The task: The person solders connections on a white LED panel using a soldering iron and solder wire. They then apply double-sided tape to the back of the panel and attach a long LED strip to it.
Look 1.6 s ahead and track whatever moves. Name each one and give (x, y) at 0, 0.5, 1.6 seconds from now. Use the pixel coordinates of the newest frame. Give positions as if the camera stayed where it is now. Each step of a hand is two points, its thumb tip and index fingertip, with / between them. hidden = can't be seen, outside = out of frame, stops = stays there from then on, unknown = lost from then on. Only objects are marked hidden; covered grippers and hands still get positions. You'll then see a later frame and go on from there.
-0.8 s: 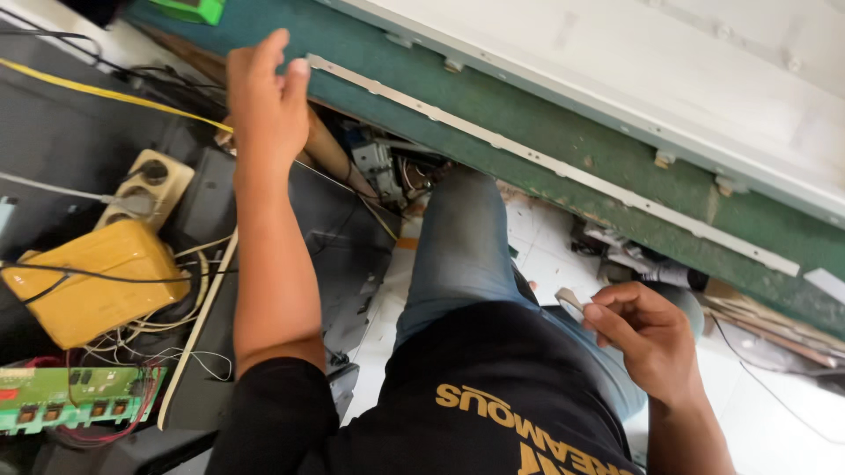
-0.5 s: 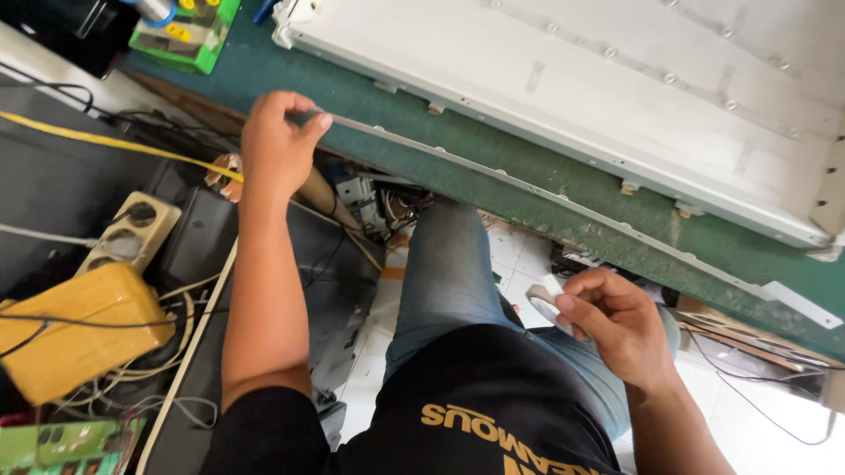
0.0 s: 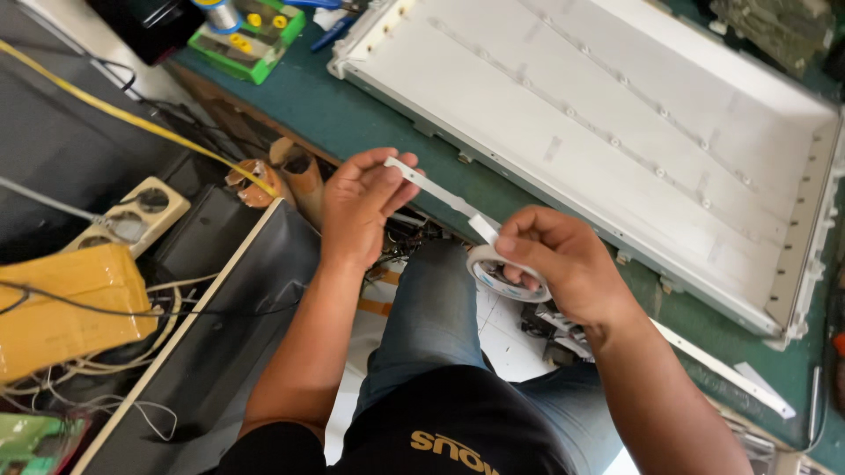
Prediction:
long white LED strip: (590, 286) (423, 168) (425, 170)
roll of white double-sided tape: (506, 273) (460, 217) (462, 217)
left hand: (398, 179)/(391, 161) (412, 184)/(407, 155) (416, 187)/(411, 156)
right hand: (501, 254)/(501, 256) (434, 187)/(438, 191) (434, 185)/(435, 189)

